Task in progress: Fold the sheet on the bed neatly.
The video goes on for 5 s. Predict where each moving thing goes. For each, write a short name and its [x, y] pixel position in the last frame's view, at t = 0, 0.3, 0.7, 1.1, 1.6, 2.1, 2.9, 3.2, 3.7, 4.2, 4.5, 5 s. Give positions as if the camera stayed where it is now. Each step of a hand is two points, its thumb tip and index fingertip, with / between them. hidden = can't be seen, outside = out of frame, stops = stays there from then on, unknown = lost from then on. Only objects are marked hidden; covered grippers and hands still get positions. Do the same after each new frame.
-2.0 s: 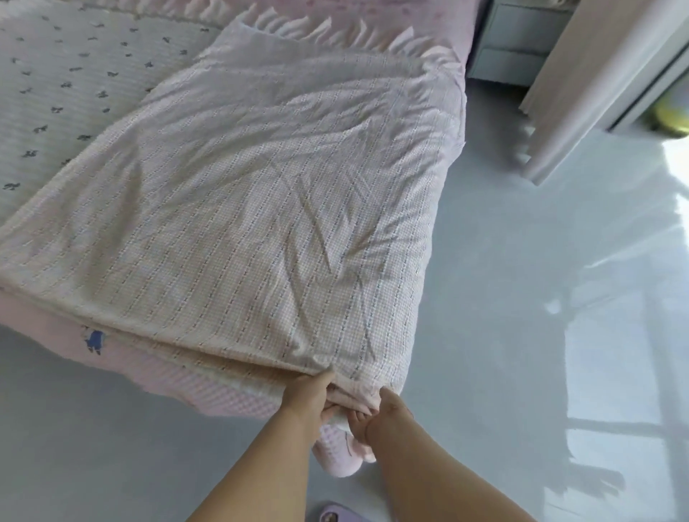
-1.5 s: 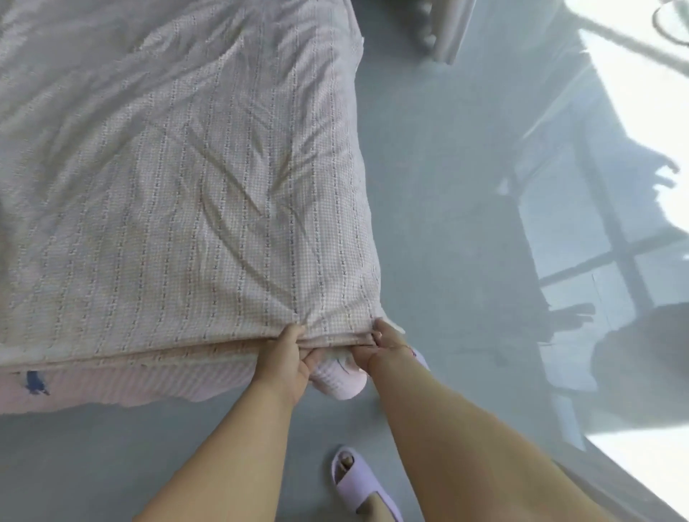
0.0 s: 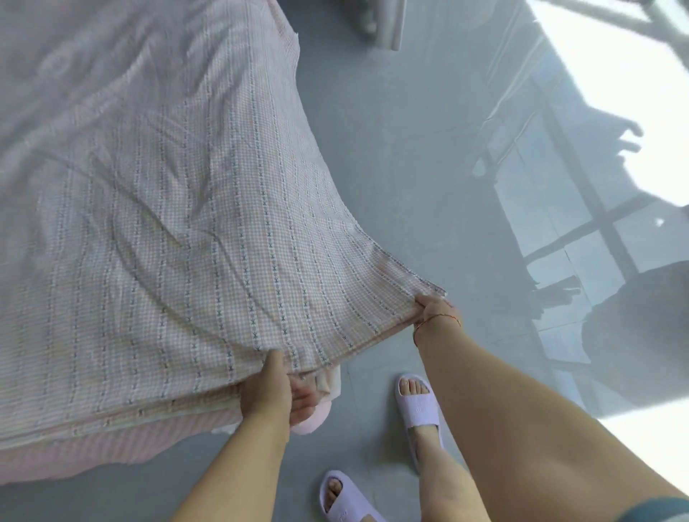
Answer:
pink checked sheet: [162, 188] [88, 178] outside outside outside outside outside outside outside outside outside outside
left hand: [282, 355]/[304, 381] [275, 290]/[295, 312] [199, 209]/[237, 250] [22, 174]/[137, 198] [38, 64]/[119, 154] outside/[9, 135] outside outside outside outside outside outside
right hand: [412, 298]/[423, 295] [385, 269]/[383, 266] [218, 283]/[224, 282] [125, 310]/[119, 322] outside outside outside outside outside outside outside [11, 326]/[77, 315]

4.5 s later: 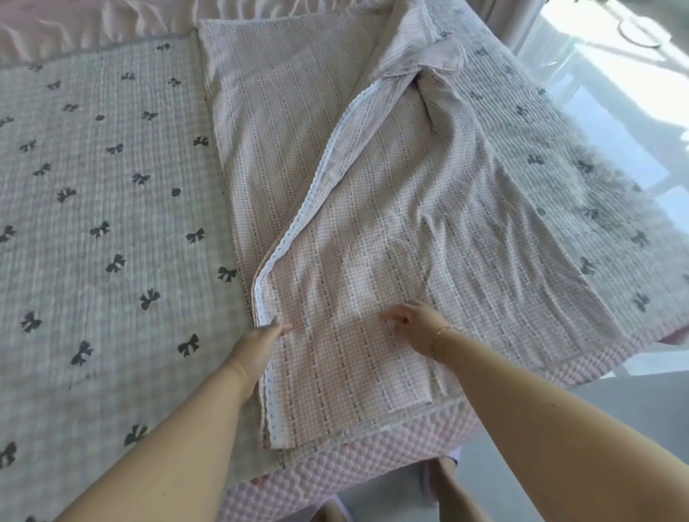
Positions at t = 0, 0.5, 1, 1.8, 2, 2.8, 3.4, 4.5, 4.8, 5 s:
pink checked sheet: [371, 205] [371, 194] [383, 203] [245, 329] [194, 367] [196, 293] [246, 261] [231, 235] [258, 229] [260, 216]
left hand: [282, 315]/[294, 324] [284, 339]/[250, 361] [264, 323]/[243, 342] [45, 401]/[30, 414] outside [87, 315]/[100, 308] [147, 275]/[166, 278] [145, 228]/[147, 212] [217, 221]/[214, 197] [215, 200]/[209, 177]
right hand: [389, 322]/[377, 314] [520, 264]/[565, 249] [546, 270]/[564, 291] [420, 462]/[442, 477] outside [251, 298]/[272, 315] [274, 222]/[270, 217] [217, 181]/[210, 169] [253, 181]/[268, 170] [262, 147]/[280, 150]

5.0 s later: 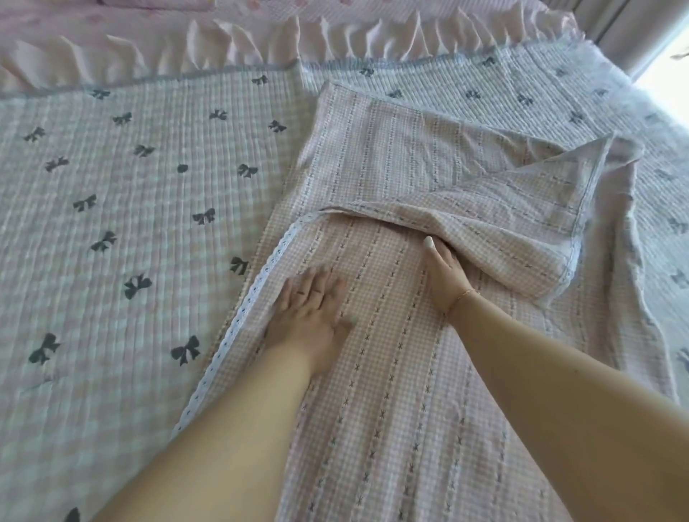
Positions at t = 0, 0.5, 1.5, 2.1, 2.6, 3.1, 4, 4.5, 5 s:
pink checked sheet: [425, 344] [424, 284] [424, 266] [434, 330] [434, 379] [447, 396] hidden hidden hidden
left hand: [352, 310]/[338, 270] [354, 263]/[341, 236] [341, 263]/[331, 242] [335, 270]/[323, 239] [293, 340]/[272, 302] [271, 315]/[260, 307] unknown
right hand: [423, 237]/[429, 234] [391, 194]/[395, 197] [348, 172]/[354, 152] [555, 332]/[564, 302] [609, 397]/[631, 377] [687, 457]/[647, 441] unknown

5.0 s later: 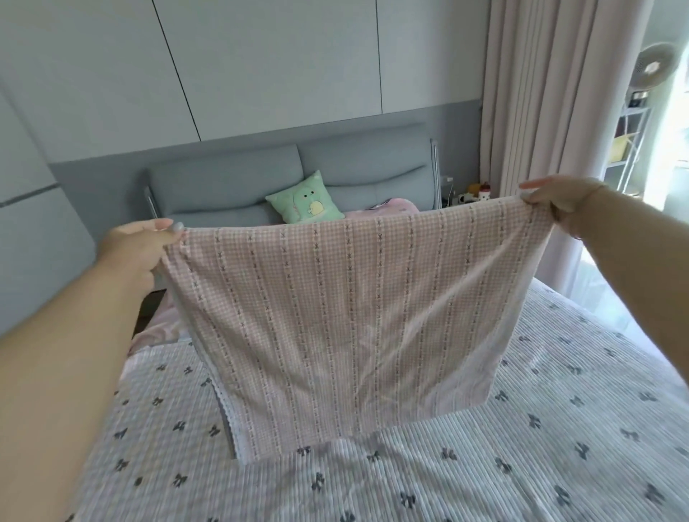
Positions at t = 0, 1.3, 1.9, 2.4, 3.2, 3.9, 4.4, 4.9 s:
pink checked sheet: [361, 323] [369, 428] [390, 511] outside [385, 519] [383, 507] stops
left hand: [183, 224]/[177, 220] [207, 450]/[190, 456] outside outside [232, 475]/[225, 458] [361, 477]/[352, 452] [317, 483]/[304, 460] [383, 453]/[366, 431]
right hand: [520, 197]/[509, 188] [535, 374]/[538, 372] [579, 504]/[567, 494] outside [505, 404]/[494, 397] [367, 480]/[362, 452] [449, 439]/[456, 420] outside/[417, 497]

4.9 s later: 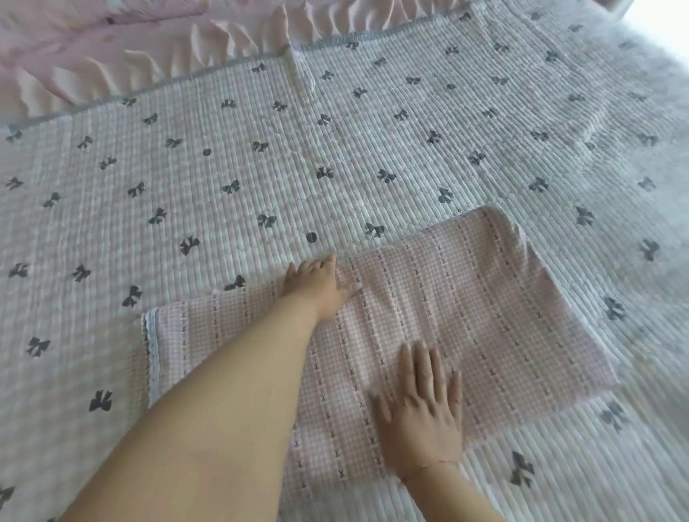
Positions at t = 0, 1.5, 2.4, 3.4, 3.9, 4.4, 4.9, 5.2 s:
pink checked sheet: [366, 355] outside [336, 375] [324, 354] [324, 354] [326, 364] outside outside
left hand: [361, 281]/[331, 251] [92, 153]/[70, 58] [239, 444]/[227, 434] [281, 308]/[262, 275] [277, 309]/[253, 284] [238, 358]/[246, 389] outside unknown
right hand: [375, 381]/[418, 339] outside [426, 346]/[468, 333] [326, 294]/[330, 254] [333, 284]/[331, 254] [370, 316]/[400, 337] [189, 434]/[252, 425] outside

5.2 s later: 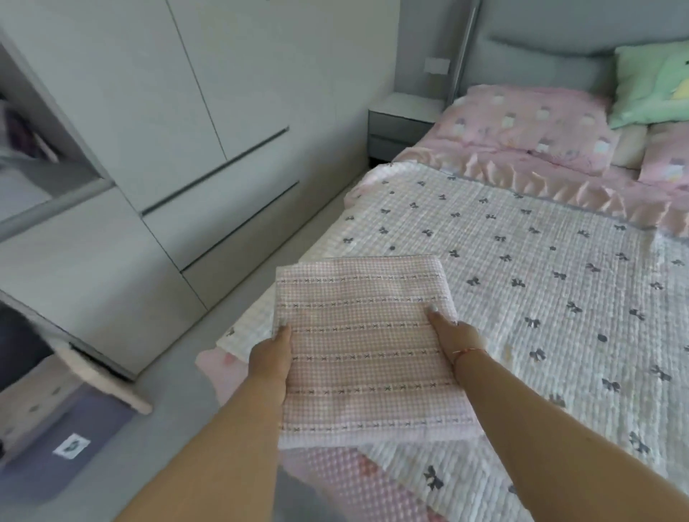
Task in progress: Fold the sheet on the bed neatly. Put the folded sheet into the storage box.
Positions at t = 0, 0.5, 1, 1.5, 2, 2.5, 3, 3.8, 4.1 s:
pink checked sheet: [368, 347] [61, 388] outside outside outside [33, 420] [51, 425] stops
left hand: [289, 312]/[289, 340] outside outside outside outside outside/[0, 454] [5, 462]/[5, 469] [33, 420]/[26, 421] [24, 415]/[18, 420]
right hand: [430, 302]/[439, 326] [126, 319]/[177, 332] outside outside [6, 353]/[25, 351] [66, 383]/[77, 384] [88, 390]/[101, 385] [51, 405]/[65, 396] [36, 407]/[61, 398]

